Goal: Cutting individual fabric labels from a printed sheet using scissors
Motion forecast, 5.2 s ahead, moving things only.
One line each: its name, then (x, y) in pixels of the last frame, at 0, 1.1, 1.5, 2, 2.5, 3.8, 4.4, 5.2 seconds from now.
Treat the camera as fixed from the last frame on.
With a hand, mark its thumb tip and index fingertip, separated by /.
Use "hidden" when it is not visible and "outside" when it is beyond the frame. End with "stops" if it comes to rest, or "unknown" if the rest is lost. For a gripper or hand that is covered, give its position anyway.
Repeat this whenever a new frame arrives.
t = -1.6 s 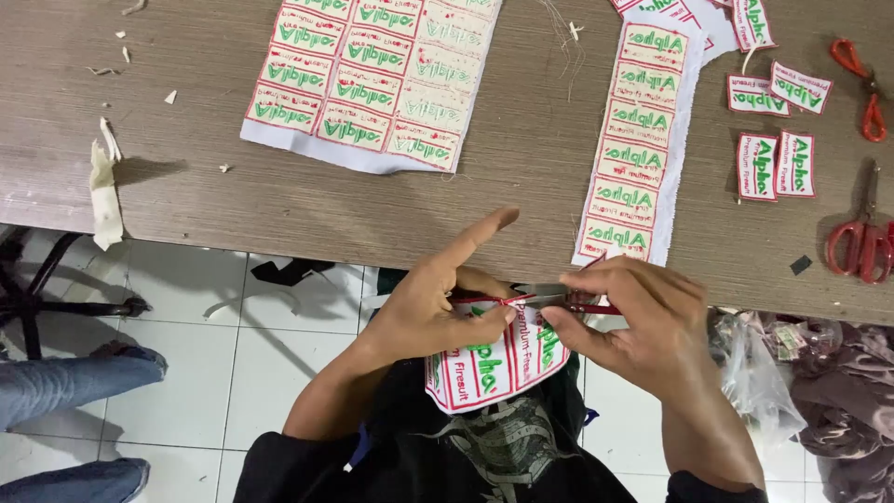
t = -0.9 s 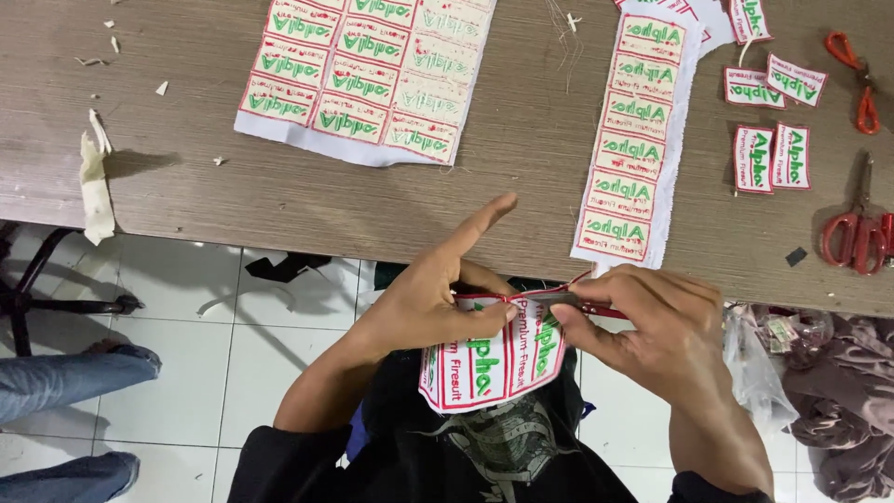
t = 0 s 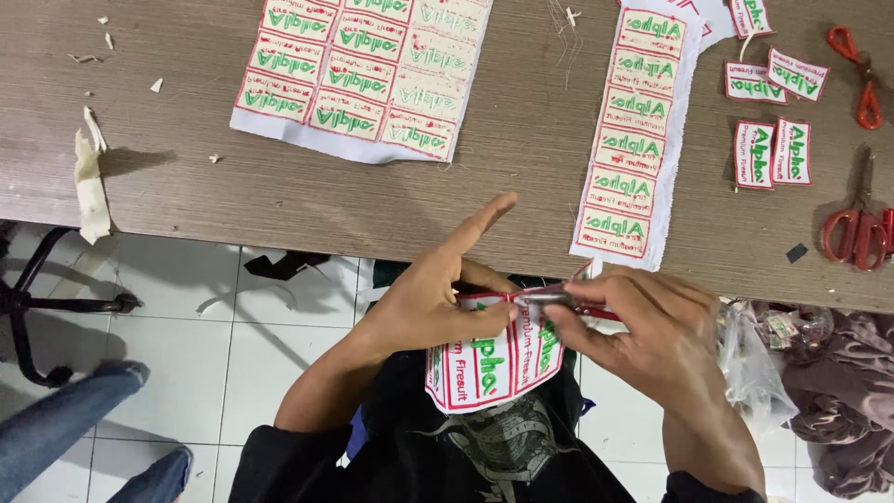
white fabric strip of large Alpha labels: (497, 348) (499, 344) (502, 338) (502, 236) (490, 235) (505, 250) (485, 233) (487, 234)
red-handled thread snips: (566, 299) (567, 300) (563, 297) (598, 294) (594, 295) (592, 296) (570, 295) (564, 297)
left hand: (514, 316)/(512, 196) (513, 317)/(504, 192) (511, 314)/(502, 190) (504, 297)/(486, 240) (507, 284)/(506, 249) (514, 281)/(519, 280) (508, 295)/(510, 293) (527, 282)/(518, 292)
right hand: (549, 303)/(574, 292) (545, 309)/(571, 293) (541, 301)/(563, 287) (554, 283)/(569, 289) (553, 292)/(561, 282) (563, 275)/(573, 304) (551, 297)/(586, 294) (543, 300)/(572, 290)

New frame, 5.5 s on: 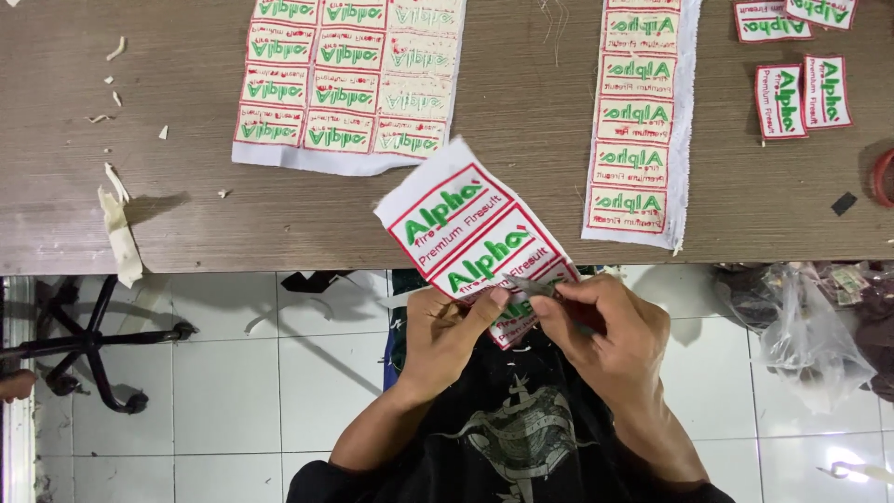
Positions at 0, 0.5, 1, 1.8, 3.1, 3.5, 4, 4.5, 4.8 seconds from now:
white fabric strip of large Alpha labels: (478, 240) (482, 239) (479, 248) (468, 234) (465, 236) (482, 240) (470, 261) (461, 269) (464, 261)
red-handled thread snips: (556, 295) (557, 289) (541, 304) (536, 300) (537, 306) (546, 303) (592, 307) (673, 243) (595, 283)
left hand: (516, 279)/(511, 301) (507, 276)/(501, 283) (497, 305)/(499, 320) (492, 293)/(497, 261) (489, 302)/(498, 289) (501, 296)/(499, 280) (508, 319)/(503, 265) (503, 305)/(492, 261) (502, 309)/(488, 261)
right hand: (540, 298)/(565, 291) (538, 297)/(562, 277) (530, 306)/(550, 292) (518, 313)/(553, 294) (522, 318)/(553, 304) (535, 304)/(558, 296) (540, 294)/(552, 293) (642, 232)/(614, 219) (563, 284)/(586, 257)

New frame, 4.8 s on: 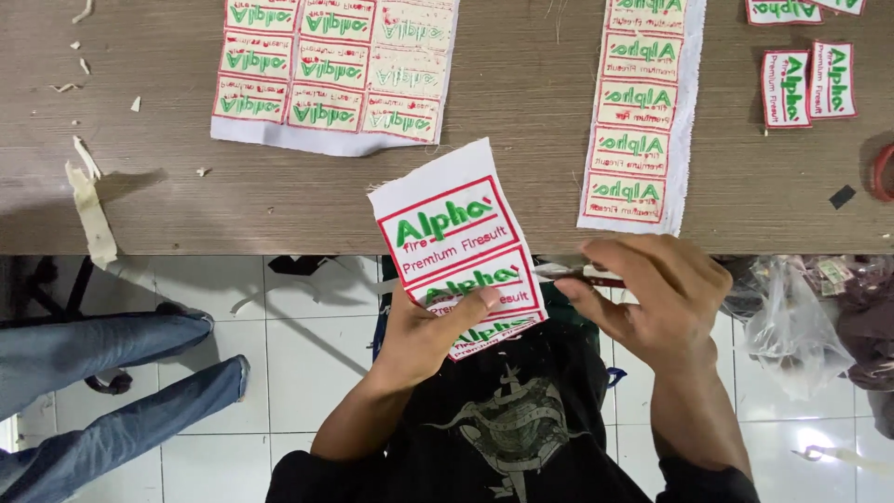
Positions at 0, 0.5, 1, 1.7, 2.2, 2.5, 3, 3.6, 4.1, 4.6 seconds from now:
white fabric strip of large Alpha labels: (457, 251) (459, 252) (454, 262) (459, 262) (454, 259) (449, 256) (452, 257) (458, 257) (459, 252) (475, 234)
red-handled thread snips: (594, 277) (573, 278) (562, 290) (569, 290) (561, 290) (581, 299) (582, 286) (598, 292) (583, 284) (593, 286)
left hand: (496, 303)/(483, 252) (502, 301)/(494, 274) (495, 310)/(495, 283) (497, 302)/(494, 284) (493, 305)/(483, 271) (497, 301)/(485, 267) (493, 290)/(490, 262) (496, 276)/(472, 230) (503, 294)/(483, 240) (497, 296)/(496, 260)
right hand: (560, 278)/(585, 249) (547, 286)/(576, 264) (534, 307)/(564, 274) (535, 296)/(572, 284) (535, 299)/(574, 280) (556, 313)/(579, 285) (558, 315)/(572, 269) (565, 295)/(587, 268) (525, 332)/(556, 247) (546, 269)/(550, 283)

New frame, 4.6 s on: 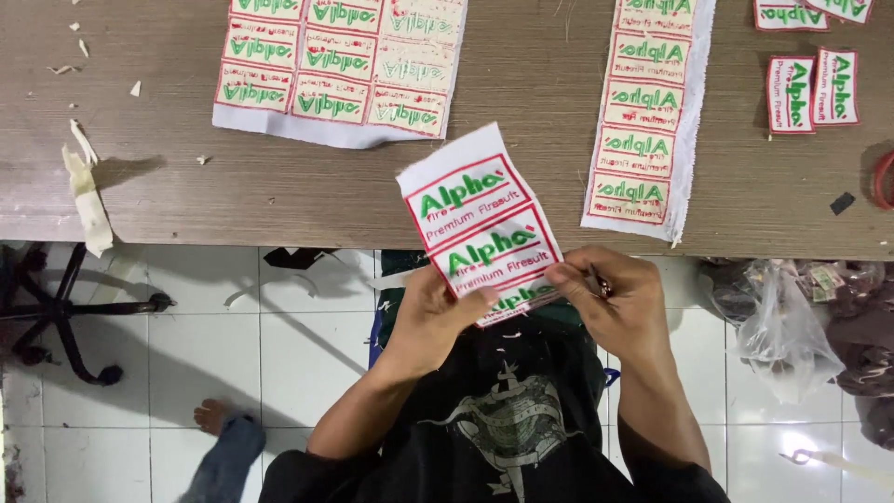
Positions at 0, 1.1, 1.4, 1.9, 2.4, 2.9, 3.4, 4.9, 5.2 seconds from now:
white fabric strip of large Alpha labels: (481, 229) (482, 231) (482, 229) (492, 242) (520, 281) (529, 289) (519, 278) (473, 231) (481, 233)
red-handled thread snips: (598, 284) (544, 291) (535, 289) (626, 312) (600, 295) (611, 267) (645, 250) (621, 268) (628, 268)
left hand: (503, 292)/(502, 255) (474, 282)/(480, 249) (471, 283)/(481, 249) (480, 285)/(506, 275) (498, 310)/(517, 316) (503, 312)/(526, 330) (488, 298)/(513, 313) (499, 290)/(494, 261) (508, 289)/(505, 263)
right hand: (551, 266)/(555, 280) (524, 302)/(551, 288) (516, 304)/(541, 286) (641, 306)/(586, 313) (563, 281)/(546, 230) (555, 245)/(575, 226) (624, 223)/(600, 216) (592, 245)/(579, 256) (574, 250)/(588, 220)

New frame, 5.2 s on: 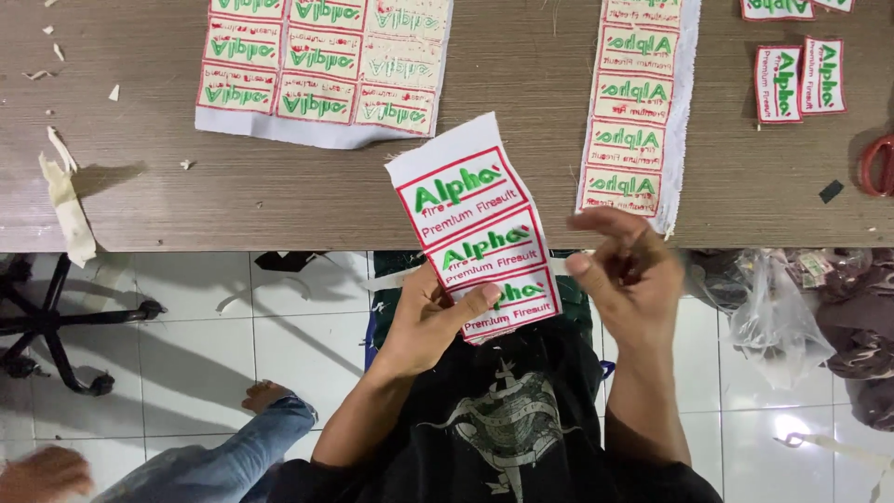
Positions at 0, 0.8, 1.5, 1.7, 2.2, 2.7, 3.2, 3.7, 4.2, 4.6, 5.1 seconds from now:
white fabric strip of large Alpha labels: (475, 231) (502, 244) (566, 221) (568, 220) (555, 224) (514, 266) (494, 240) (496, 263) (489, 256) (486, 249) (503, 245)
red-handled thread snips: (624, 263) (637, 232) (652, 226) (654, 223) (647, 219) (607, 234) (615, 244) (557, 310) (548, 297) (542, 288) (600, 276)
left hand: (504, 286)/(501, 261) (514, 308)/(517, 274) (542, 328)/(550, 306) (536, 335)/(549, 307) (539, 322)/(545, 313) (516, 296)/(512, 259) (510, 295)/(501, 258) (505, 290)/(505, 265) (501, 283)/(497, 261) (502, 280)/(499, 263) (470, 260)/(484, 259)
right hand: (569, 245)/(583, 215) (618, 201)/(591, 205) (620, 197)/(609, 210) (619, 209)/(633, 205) (612, 196)/(601, 200) (580, 234)/(562, 227) (614, 221)/(587, 208) (519, 278)/(513, 274) (615, 285)/(580, 259) (521, 285)/(542, 276) (551, 260)/(581, 270)

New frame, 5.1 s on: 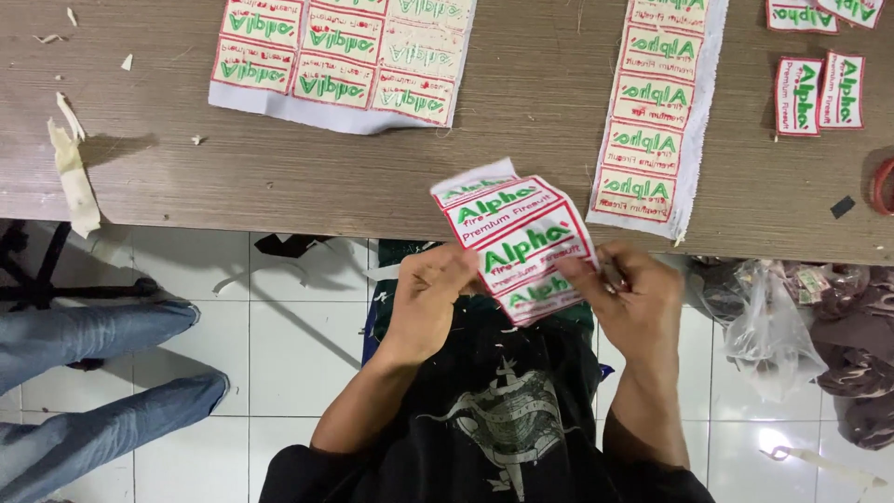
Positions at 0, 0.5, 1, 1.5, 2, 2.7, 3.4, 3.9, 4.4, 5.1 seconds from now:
white fabric strip of large Alpha labels: (517, 240) (483, 216) (477, 217) (484, 214) (474, 212) (488, 216) (477, 217) (478, 225) (485, 234) (484, 225)
red-handled thread snips: (612, 277) (554, 289) (556, 289) (560, 289) (553, 289) (567, 293) (560, 301) stops
left hand: (484, 253)/(498, 252) (509, 267)/(508, 243) (502, 272)/(504, 259) (500, 276)/(502, 257) (496, 279)/(499, 257) (506, 281)/(502, 250) (509, 292)/(506, 268) (509, 292)/(500, 267) (505, 285)/(496, 283) (511, 286)/(511, 270)
right hand: (563, 258)/(592, 270) (532, 286)/(563, 277) (534, 292)/(567, 283) (542, 294)/(573, 281) (536, 296)/(566, 280) (546, 293)/(579, 283) (533, 302)/(564, 290) (544, 297)/(564, 294) (538, 307)/(578, 293) (541, 308)/(578, 292)

